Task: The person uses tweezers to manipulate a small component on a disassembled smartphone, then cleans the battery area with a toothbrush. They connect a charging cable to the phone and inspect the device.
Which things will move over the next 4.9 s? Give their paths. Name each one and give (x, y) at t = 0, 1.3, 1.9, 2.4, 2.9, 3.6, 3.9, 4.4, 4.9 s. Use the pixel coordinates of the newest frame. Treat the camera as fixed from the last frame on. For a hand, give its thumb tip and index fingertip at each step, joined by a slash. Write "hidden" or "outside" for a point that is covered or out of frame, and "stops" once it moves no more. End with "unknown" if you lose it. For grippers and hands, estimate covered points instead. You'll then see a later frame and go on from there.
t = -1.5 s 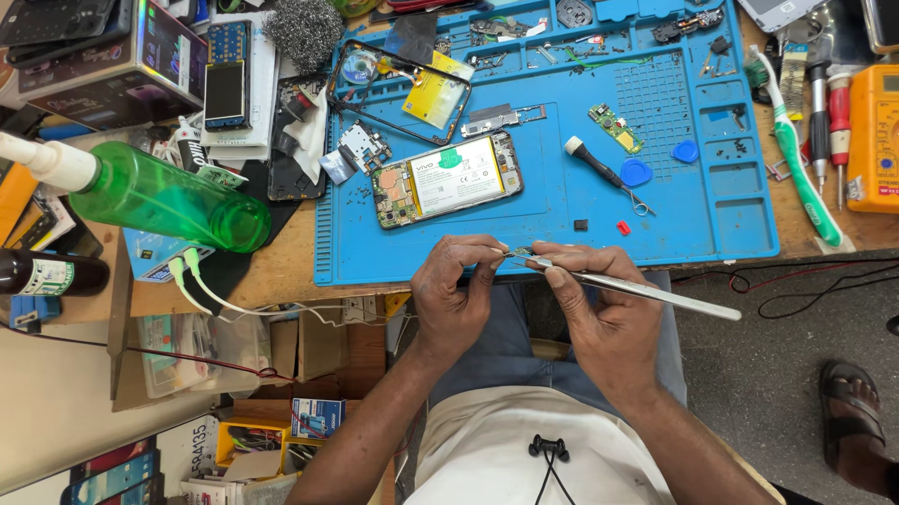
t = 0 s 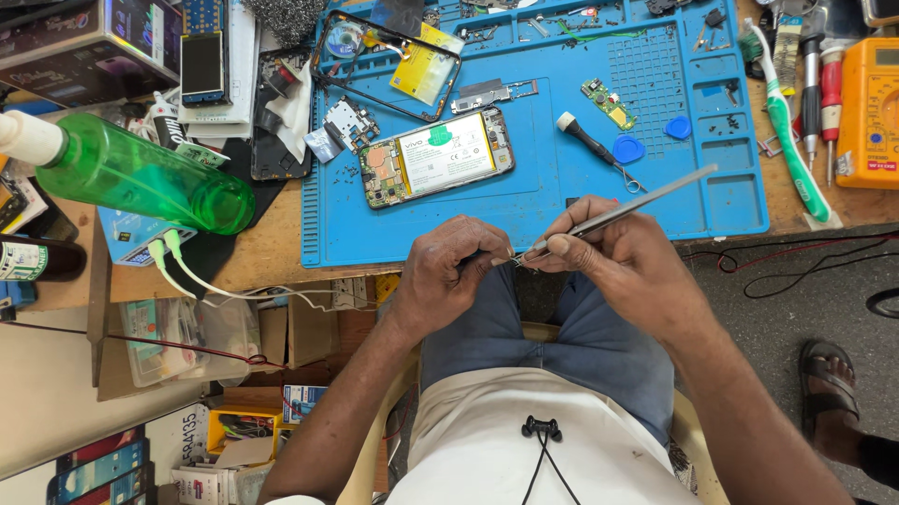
long silver tweezers: (621, 210) (751, 295) (789, 383) (730, 389) (739, 409) (773, 428) (783, 441) (800, 379) (815, 428)
small green charging-port board: (513, 260) (585, 201) (556, 330) (594, 355) (613, 371) (642, 380) (646, 383) (660, 369) (675, 376)
left hand: (497, 260)/(501, 256) (563, 194)/(562, 189) (532, 325)/(534, 322) (566, 347)/(579, 346) (594, 364)/(601, 362) (625, 370)/(631, 371) (628, 374)/(635, 373) (638, 362)/(646, 366) (648, 371)/(661, 373)
right hand: (555, 243)/(552, 247) (685, 242)/(688, 220) (711, 355)/(713, 335) (643, 378)/(632, 366) (654, 398)/(649, 382) (682, 407)/(678, 391) (689, 417)/(686, 402) (710, 379)/(696, 366) (717, 409)/(711, 394)

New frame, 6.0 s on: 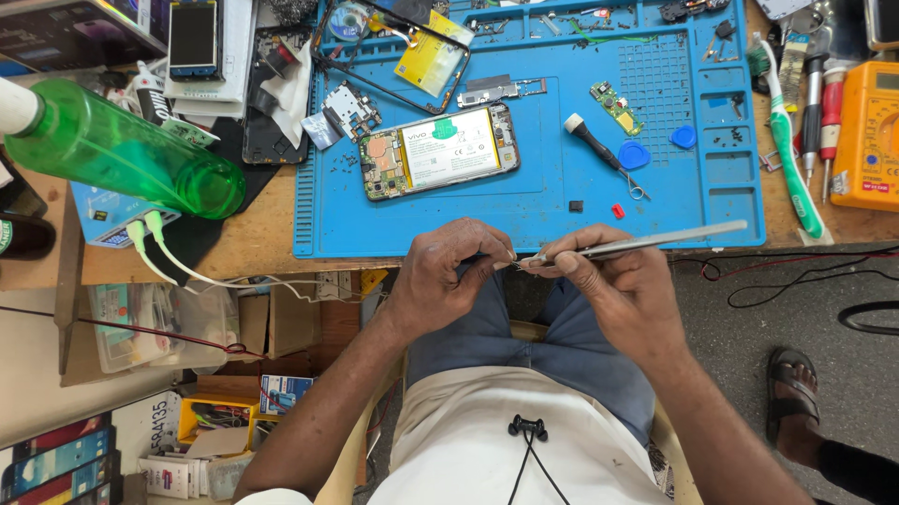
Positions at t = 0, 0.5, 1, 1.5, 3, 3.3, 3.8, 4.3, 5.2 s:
long silver tweezers: (632, 243) (611, 243) (606, 297) (584, 323) (601, 153) stops
small green charging-port board: (517, 261) (501, 289) (468, 309) (455, 321) (432, 437) (456, 358) (479, 343) (449, 374) (421, 348)
white multi-head charging cable: (272, 281) (272, 281) (272, 281) (272, 281) (272, 281) (272, 281) (272, 281) (207, 368) (283, 353)
left hand: (500, 262)/(503, 258) (489, 289)/(489, 284) (454, 305)/(455, 303) (442, 318)/(442, 314) (421, 419)/(429, 413) (435, 364)/(428, 357) (271, 345)/(270, 336) (291, 327)/(308, 334) (391, 400)/(377, 365)
right hand: (562, 259)/(550, 255) (559, 265)/(544, 270) (517, 321)/(511, 311) (487, 348)/(486, 333) (656, 205)/(684, 194) (490, 386)/(495, 343) (488, 336)/(484, 331) (451, 369)/(446, 367) (434, 352)/(432, 346)

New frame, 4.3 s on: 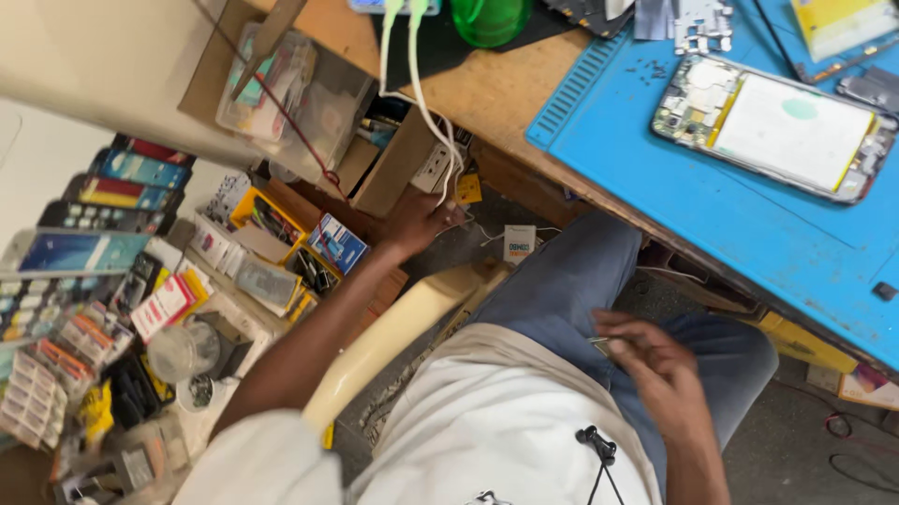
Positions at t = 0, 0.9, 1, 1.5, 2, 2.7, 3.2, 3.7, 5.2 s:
small green charging-port board: (601, 341) (628, 302) (619, 306) (619, 342) (621, 254) (490, 301) (488, 300) (483, 303) (501, 245)
white multi-head charging cable: (452, 171) (664, 220) (677, 266) (709, 246) (690, 175) (558, 181) (532, 178) (509, 192) (576, 124)
left hand: (471, 188)/(472, 205) (566, 330)/(575, 287) (607, 331)/(615, 312) (619, 320)/(617, 326) (605, 233)/(610, 239) (490, 291)/(501, 286) (485, 297)/(489, 292) (479, 298)/(488, 293) (505, 248)/(501, 244)
right hand: (608, 338)/(601, 332) (645, 316)/(637, 308) (639, 317)/(631, 305) (678, 295)/(660, 264) (542, 355)/(530, 337) (531, 322)/(532, 290) (526, 292)/(527, 285) (509, 299)/(509, 294) (547, 354)/(562, 330)

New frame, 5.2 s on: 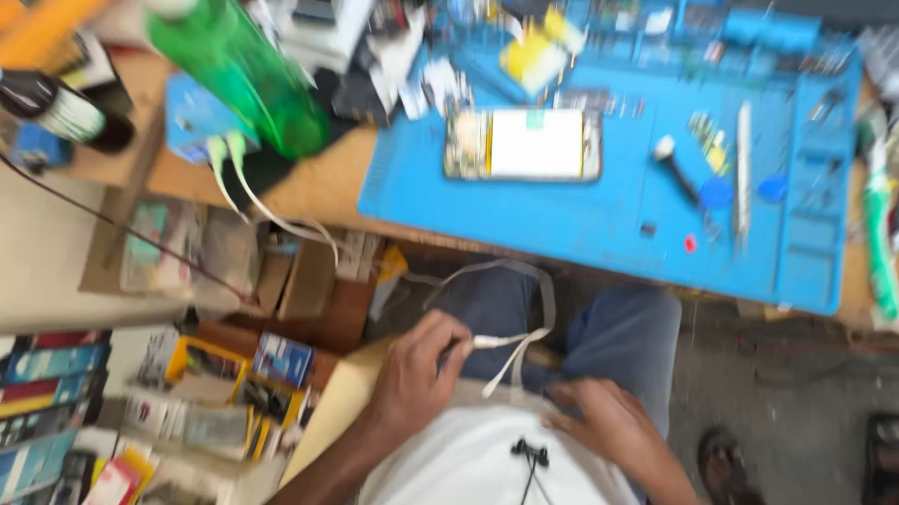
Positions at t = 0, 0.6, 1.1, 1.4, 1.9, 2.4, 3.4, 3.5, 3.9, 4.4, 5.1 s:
small green charging-port board: (461, 344) (519, 338) (579, 304) (618, 282) (649, 274) (688, 254) (687, 192) (669, 160) (645, 124) (608, 111) (633, 139)
white multi-head charging cable: (471, 269) (451, 287) (306, 155) stops
opened smartphone with exposed battery: (523, 144) (523, 144) (523, 144) (523, 144) (525, 133) (538, 147) (525, 150) (529, 144) (536, 135) (530, 127) (539, 121)
left hand: (465, 345)/(460, 343) (441, 288)/(444, 270) (569, 304)/(573, 301) (606, 278)/(623, 229) (516, 163)/(522, 93) (492, 145)/(510, 66) (483, 190)/(481, 106) (498, 172)/(505, 107) (590, 79)/(607, 61) (578, 70)/(576, 62) (547, 157)/(587, 59)
right hand: (548, 422)/(552, 390) (512, 338)/(514, 327) (604, 293)/(581, 273) (631, 290)/(638, 263) (657, 281)/(669, 257) (694, 265)/(712, 240) (686, 208)/(712, 175) (676, 175)/(696, 145) (653, 134)/(660, 111) (623, 112)/(623, 97) outside

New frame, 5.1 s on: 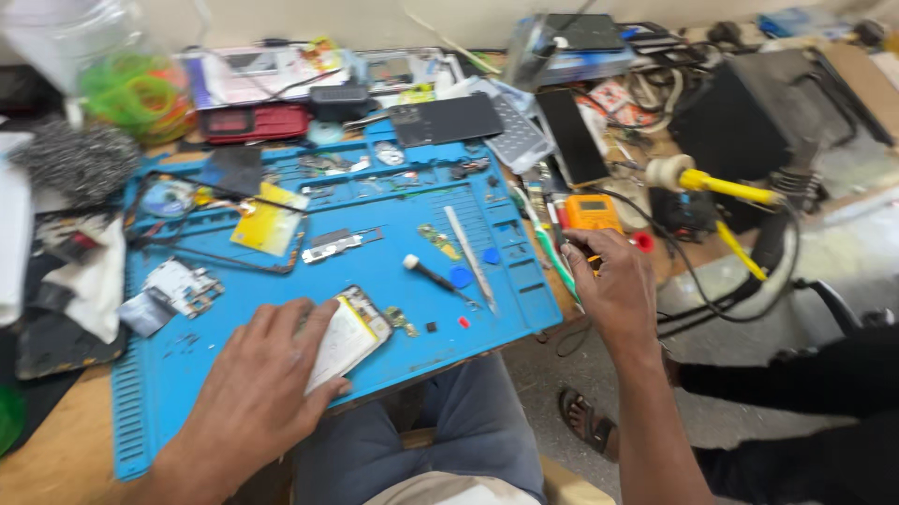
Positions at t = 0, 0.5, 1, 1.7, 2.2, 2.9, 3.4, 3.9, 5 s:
opened smartphone with exposed battery: (323, 355) (323, 351) (313, 357) (286, 402) (282, 404) (278, 409) (277, 407) (275, 434) (268, 436)
green and white toothbrush: (548, 245) (579, 227) (468, 289) (399, 338) (409, 326) (429, 329) (466, 300) (406, 354) (428, 401)
left hand: (346, 391)/(339, 298) (367, 389)/(384, 291) (370, 385)/(355, 306) (344, 420)/(320, 344) (335, 423)/(321, 351) (329, 443)/(328, 356) (330, 434)/(325, 357) (335, 451)/(318, 374) (330, 450)/(311, 379)
right hand: (566, 247)/(569, 232) (594, 262)/(597, 225) (492, 363)/(468, 320) (450, 402)/(412, 368) (464, 382)/(424, 360) (468, 370)/(427, 357) (502, 370)/(473, 330) (460, 403)/(417, 371) (471, 461)/(417, 419)

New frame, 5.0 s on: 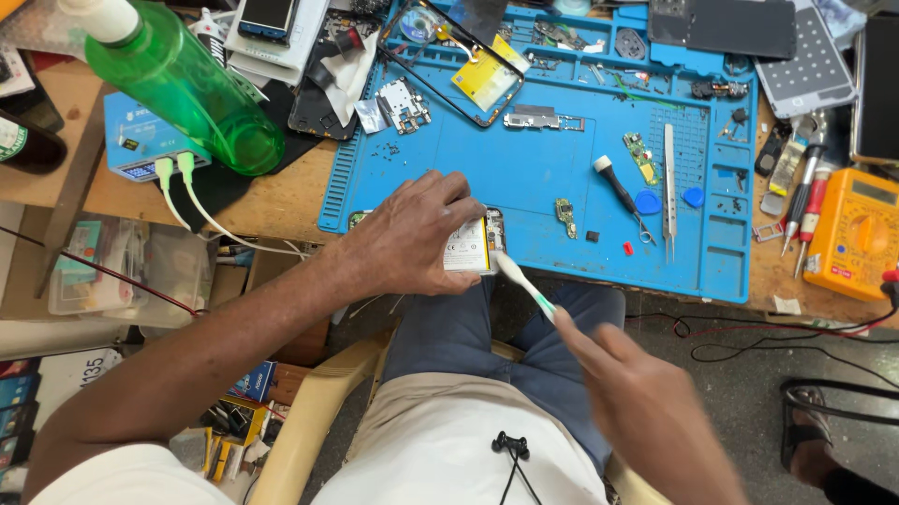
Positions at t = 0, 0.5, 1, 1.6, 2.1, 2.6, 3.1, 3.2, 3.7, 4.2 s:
opened smartphone with exposed battery: (428, 243) (436, 258) (431, 231) (445, 223) (466, 252) (437, 234) (416, 226) stops
green and white toothbrush: (548, 309) (540, 313) (529, 307) (542, 300) (540, 255) (596, 252) (537, 272) (550, 269) (542, 267) (518, 265)
left hand: (468, 278)/(479, 214) (462, 292)/(463, 212) (460, 268)/(462, 185) (465, 262)/(472, 177) (481, 292)/(500, 207) (455, 278)/(485, 202) (413, 272)/(468, 225) (414, 272)/(467, 225) (421, 275)/(472, 230) (417, 275)/(458, 232)
right hand: (581, 355)/(552, 292) (564, 355)/(566, 313) (552, 348)/(550, 300) (564, 349)/(568, 303) (561, 314)/(564, 260) (606, 300)/(623, 249) (587, 323)/(541, 265) (594, 327)/(546, 266) (586, 321)/(561, 272) (592, 318)/(539, 264)

